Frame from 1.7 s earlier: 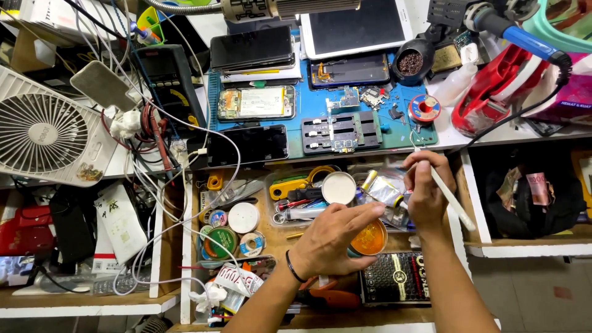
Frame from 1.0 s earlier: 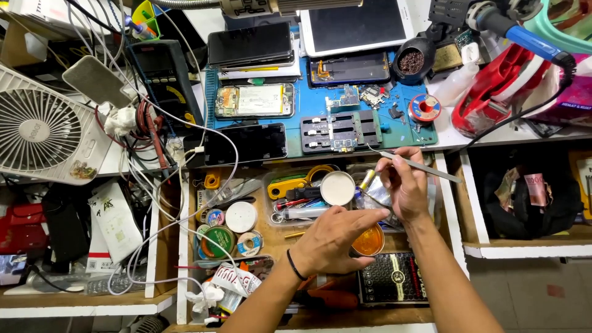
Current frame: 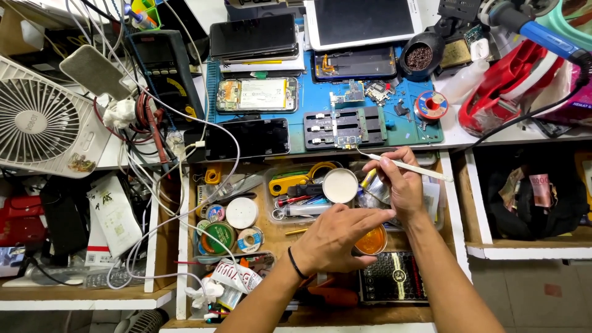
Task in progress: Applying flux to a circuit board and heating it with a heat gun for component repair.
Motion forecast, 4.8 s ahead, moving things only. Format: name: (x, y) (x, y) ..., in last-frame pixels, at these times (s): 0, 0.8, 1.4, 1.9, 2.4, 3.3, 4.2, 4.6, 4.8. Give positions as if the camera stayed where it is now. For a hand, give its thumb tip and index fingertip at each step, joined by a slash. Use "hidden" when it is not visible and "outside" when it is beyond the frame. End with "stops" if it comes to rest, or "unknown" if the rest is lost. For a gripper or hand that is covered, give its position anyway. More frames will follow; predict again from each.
thin metal pick tool: (405, 166) (405, 167) (406, 167) (406, 166) (406, 167) (405, 168) (423, 163) (448, 161) (452, 146)
right hand: (383, 158)/(388, 162) (381, 159)/(385, 162) (381, 158)/(386, 162) (381, 159)/(386, 162) (381, 158)/(386, 162) (381, 158)/(386, 162) (401, 154)/(403, 152) (423, 150)/(426, 144) (432, 138)/(439, 135)

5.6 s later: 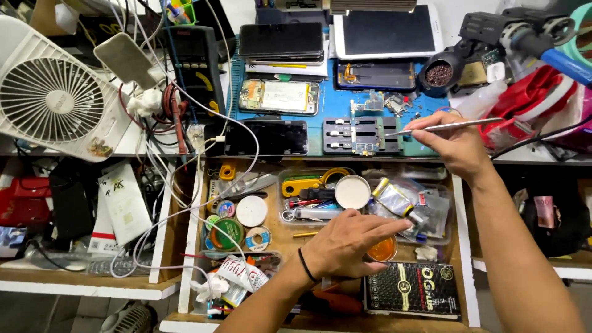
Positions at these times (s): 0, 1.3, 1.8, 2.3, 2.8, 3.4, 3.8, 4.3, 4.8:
thin metal pick tool: (446, 127) (413, 121) stops
right hand: (414, 134)/(411, 130) (391, 138)/(388, 140) stops

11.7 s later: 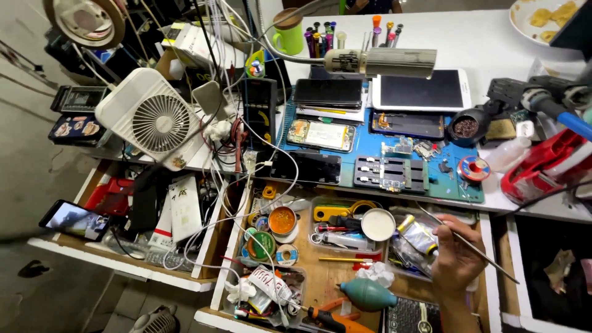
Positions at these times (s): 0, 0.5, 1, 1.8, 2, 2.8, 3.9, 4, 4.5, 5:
thin metal pick tool: (468, 243) (480, 250) (483, 247) (479, 245) (481, 246) (479, 243) (466, 210) (464, 209) (454, 209) (447, 208)
black heat gun: hidden (200, 77) (192, 112) (154, 129) (151, 132) (220, 152) (356, 134) (370, 138) (398, 133) (405, 137)
right hand: (443, 228)/(448, 226) (455, 229)/(458, 229) (457, 226)/(460, 228) (454, 228)/(458, 226) (456, 227)/(460, 226) (454, 226)/(458, 224) (442, 199)/(447, 198) (438, 200)/(442, 199) (422, 202)/(428, 200) (422, 203)/(427, 201)

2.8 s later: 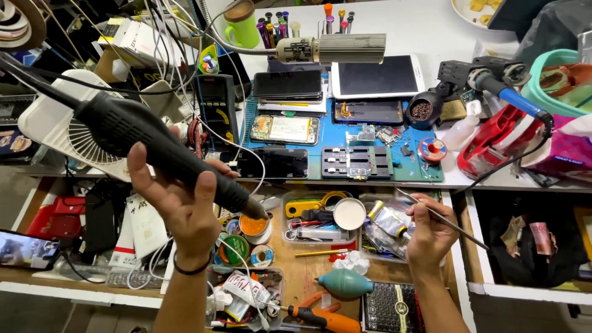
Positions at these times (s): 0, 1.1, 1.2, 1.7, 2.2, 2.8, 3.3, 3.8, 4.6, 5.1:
thin metal pick tool: (443, 219) (430, 189) (427, 189) (419, 190) (412, 189) (413, 190) (413, 190) (413, 190) (415, 186) (417, 184)
black heat gun: (166, 154) (316, 124) (331, 126) (358, 120) (367, 123) (366, 124) (369, 125) (368, 125) (363, 122) (369, 122)
left hand: (207, 174)/(144, 151) (356, 158)/(328, 118) (363, 164)/(339, 123) (378, 158)/(350, 119) (379, 162)/(354, 124) (377, 162)/(352, 125) (379, 162)/(355, 126) stops
right hand: (420, 205)/(423, 204) (407, 181)/(411, 180) (403, 182)/(408, 181) (389, 186)/(394, 184) (389, 187)/(394, 184) (388, 187)/(393, 184) (389, 186)/(394, 184) (389, 187)/(394, 183) (388, 184)/(391, 185) (393, 181)/(394, 182)

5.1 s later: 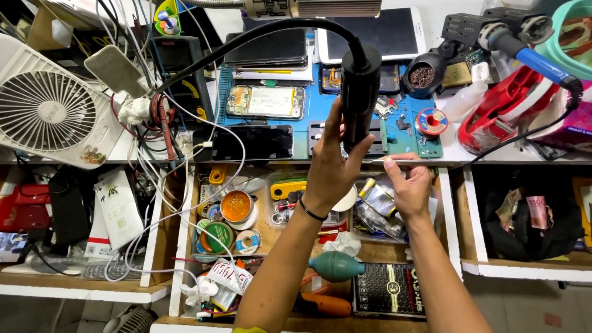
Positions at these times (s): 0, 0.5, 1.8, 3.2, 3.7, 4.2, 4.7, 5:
black heat gun: (359, 95) (346, 91) (362, 97) (359, 97) (358, 100) (350, 99) (347, 101) (345, 98)

